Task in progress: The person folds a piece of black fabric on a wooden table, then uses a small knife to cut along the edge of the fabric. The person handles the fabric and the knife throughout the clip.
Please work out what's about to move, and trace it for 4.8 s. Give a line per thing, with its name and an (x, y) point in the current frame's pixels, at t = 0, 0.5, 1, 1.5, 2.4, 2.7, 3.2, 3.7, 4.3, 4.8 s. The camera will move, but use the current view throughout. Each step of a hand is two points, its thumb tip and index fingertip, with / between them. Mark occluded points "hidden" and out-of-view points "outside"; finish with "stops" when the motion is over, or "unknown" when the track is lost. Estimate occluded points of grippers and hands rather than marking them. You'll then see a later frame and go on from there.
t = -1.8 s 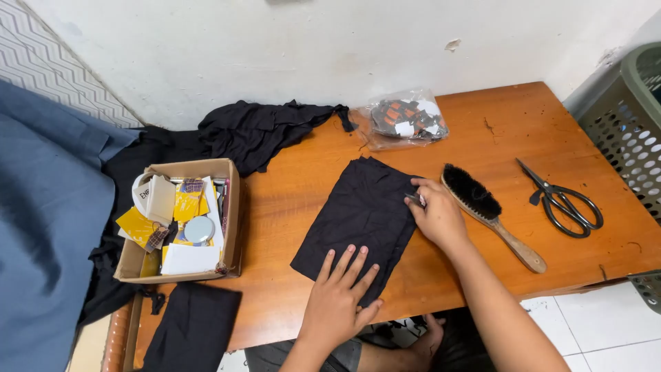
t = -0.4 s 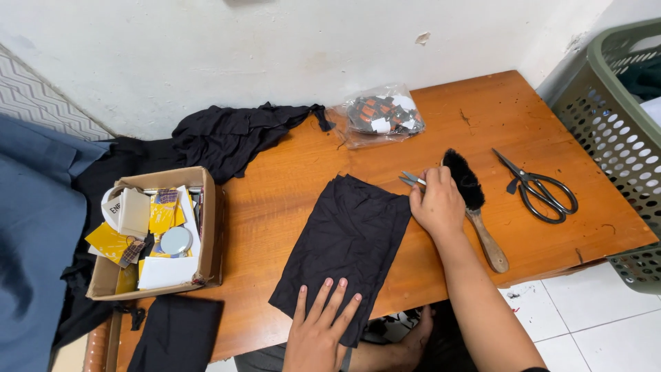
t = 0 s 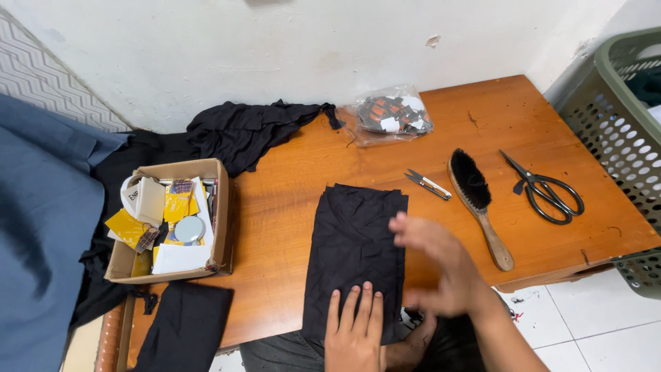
wrinkled black fabric rectangle: (354, 260) (378, 269) (388, 286) (389, 261) (397, 305) (371, 272) (363, 267) (370, 282) (364, 270) (366, 276)
left hand: (407, 324)/(378, 295) (354, 336)/(368, 319) (351, 316)/(357, 318) (391, 281)/(384, 245) (357, 301)/(354, 293) (334, 249)/(316, 221) (367, 333)/(359, 267) (353, 316)/(356, 305) (374, 284)/(365, 246) (381, 301)/(362, 253)
right hand: (404, 303)/(394, 242) (436, 316)/(419, 320) (449, 316)/(449, 310) (394, 274)/(398, 234) (437, 295)/(428, 282) (429, 226)/(421, 220) (385, 322)/(370, 258) (414, 303)/(406, 294) (368, 283)/(360, 244) (378, 298)/(375, 254)

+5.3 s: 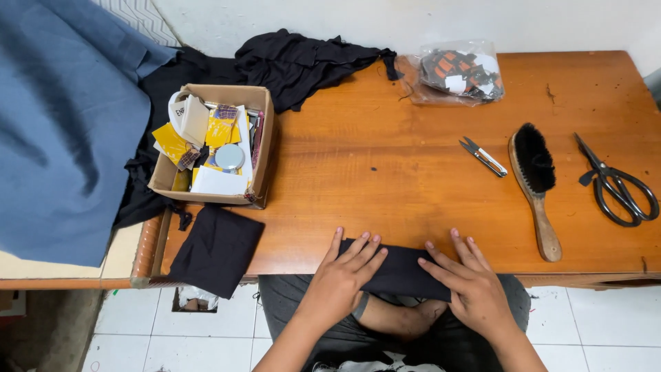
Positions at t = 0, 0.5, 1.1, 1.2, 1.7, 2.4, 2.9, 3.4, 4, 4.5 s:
wrinkled black fabric rectangle: (401, 272) (285, 272) (201, 262) (207, 260) (320, 248) (252, 255) (267, 257) (282, 258) (289, 261) (307, 254)
smooth folded black fabric piece: (217, 250) (217, 250) (257, 239) (264, 237) (299, 227) (353, 246) (409, 244) (426, 239) (410, 235) (392, 231)
left hand: (356, 281)/(386, 250) (254, 295)/(239, 270) (189, 291)/(137, 277) (229, 283)/(184, 248) (332, 272)/(300, 235) (242, 259)/(271, 247) (258, 268)/(291, 252) (274, 268)/(294, 246) (281, 271)/(300, 251) (292, 262)/(322, 248)
right hand: (454, 276)/(422, 259) (322, 230)/(316, 227) (230, 217)/(227, 211) (235, 221)/(231, 210) (349, 269)/(354, 245) (334, 283)/(346, 233) (455, 241)/(449, 227) (455, 247)/(476, 203) (352, 321)/(355, 284) (381, 217)/(382, 185)

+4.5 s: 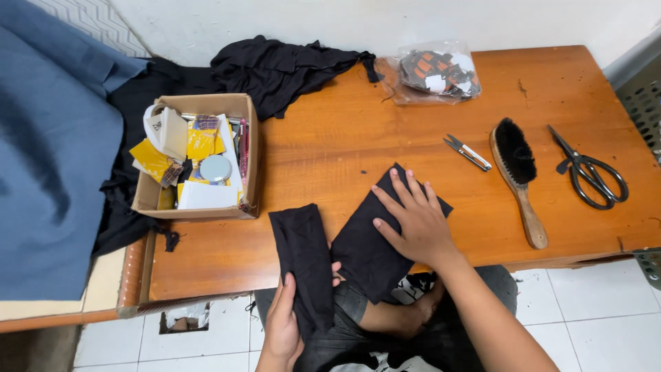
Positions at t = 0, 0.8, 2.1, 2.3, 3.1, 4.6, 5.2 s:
wrinkled black fabric rectangle: (305, 265) (353, 243) (377, 233) (382, 234) (356, 220) (347, 216) (363, 223)
smooth folded black fabric piece: (387, 234) (406, 202) (414, 197) (415, 195) hidden (425, 183) (425, 183)
left hand: (290, 274)/(319, 256) (332, 235)/(347, 217) (365, 267)/(386, 232) (363, 250)/(375, 223) (322, 210)/(313, 182) (289, 205)/(311, 187) (342, 225)/(353, 203)
right hand: (376, 221)/(374, 188) (398, 234)/(394, 204) (415, 225)/(418, 198) (419, 226)/(422, 199) (363, 157)/(358, 141) (367, 280)/(368, 231) (377, 268)/(395, 214)

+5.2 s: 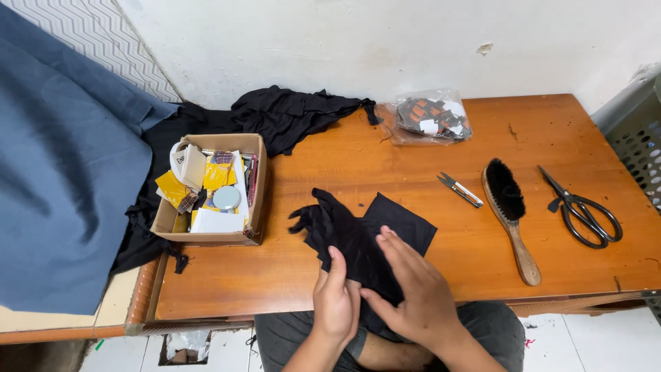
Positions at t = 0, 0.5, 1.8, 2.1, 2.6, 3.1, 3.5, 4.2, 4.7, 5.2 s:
wrinkled black fabric rectangle: (351, 248) (354, 260) (421, 263) (392, 262) (396, 266) (396, 267) (390, 266) (371, 264) (368, 259) (361, 258)
left hand: (331, 248)/(344, 229) (327, 249)/(321, 231) (389, 316)/(392, 267) (388, 313)/(383, 262) (419, 243)/(423, 208) (424, 266)/(431, 234) (391, 324)/(426, 277) (379, 273)/(393, 275) (358, 239)/(351, 221) (353, 259)/(353, 229)
right hand: (363, 290)/(378, 239) (391, 245)/(377, 221) (507, 276)/(519, 255) (437, 288)/(411, 272) (433, 245)/(428, 215) (456, 318)/(435, 300) (463, 277)/(474, 261) (405, 259)/(404, 239) (377, 300)/(371, 273) (366, 307)/(368, 265)

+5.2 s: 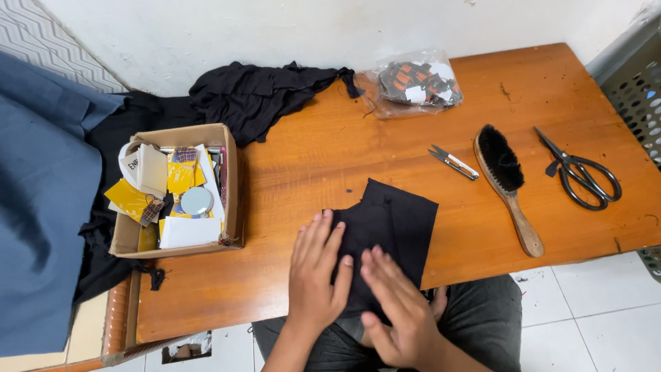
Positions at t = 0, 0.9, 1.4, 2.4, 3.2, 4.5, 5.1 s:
wrinkled black fabric rectangle: (356, 256) (368, 257) (396, 264) (310, 283) (194, 303) (184, 297) (184, 297)
smooth folded black fabric piece: (408, 225) (406, 214) (414, 222) (367, 263) (263, 285) hidden (248, 274)
large ragged black fabric scrap: (256, 96) (256, 96) (256, 96) (256, 96) (256, 96) (263, 94) (399, 206)
left hand: (347, 258)/(344, 225) (340, 256)/(340, 246) (383, 244)/(359, 206) (182, 324)/(219, 264) (216, 334)/(244, 296) (290, 113)/(293, 105) (366, 274)/(386, 248)
right hand: (367, 316)/(365, 266) (404, 259)/(407, 225) (422, 271)/(434, 241) (429, 207)/(416, 195) (415, 214)/(404, 207) (403, 223)/(399, 216) (439, 285)/(432, 279)

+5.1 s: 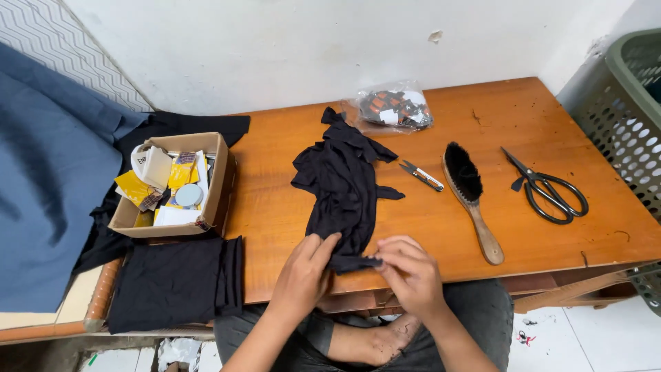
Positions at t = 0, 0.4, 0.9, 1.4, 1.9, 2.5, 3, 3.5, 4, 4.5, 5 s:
large ragged black fabric scrap: (343, 191) (347, 247) (366, 237) (362, 234) (365, 231) (352, 215) (356, 207) (343, 198) (328, 190) (333, 190) (335, 197)
left hand: (319, 259)/(337, 234) (300, 243)/(303, 239) (380, 286)/(377, 283) (350, 251)/(348, 246) (363, 196)/(358, 203) (347, 174)/(342, 185) (276, 129)/(282, 118) (347, 202)/(348, 165) (360, 194)/(355, 189) (367, 211)/(366, 170) (374, 223)/(373, 193)
right hand: (375, 263)/(372, 260) (555, 360)/(529, 334) (570, 330)/(545, 333) (428, 322)/(421, 316) (460, 304)/(462, 289) (411, 232)/(412, 227) (458, 213)/(446, 219) (430, 183)/(430, 171) (372, 277)/(374, 260) (376, 303)/(374, 287) (385, 292)/(380, 258)

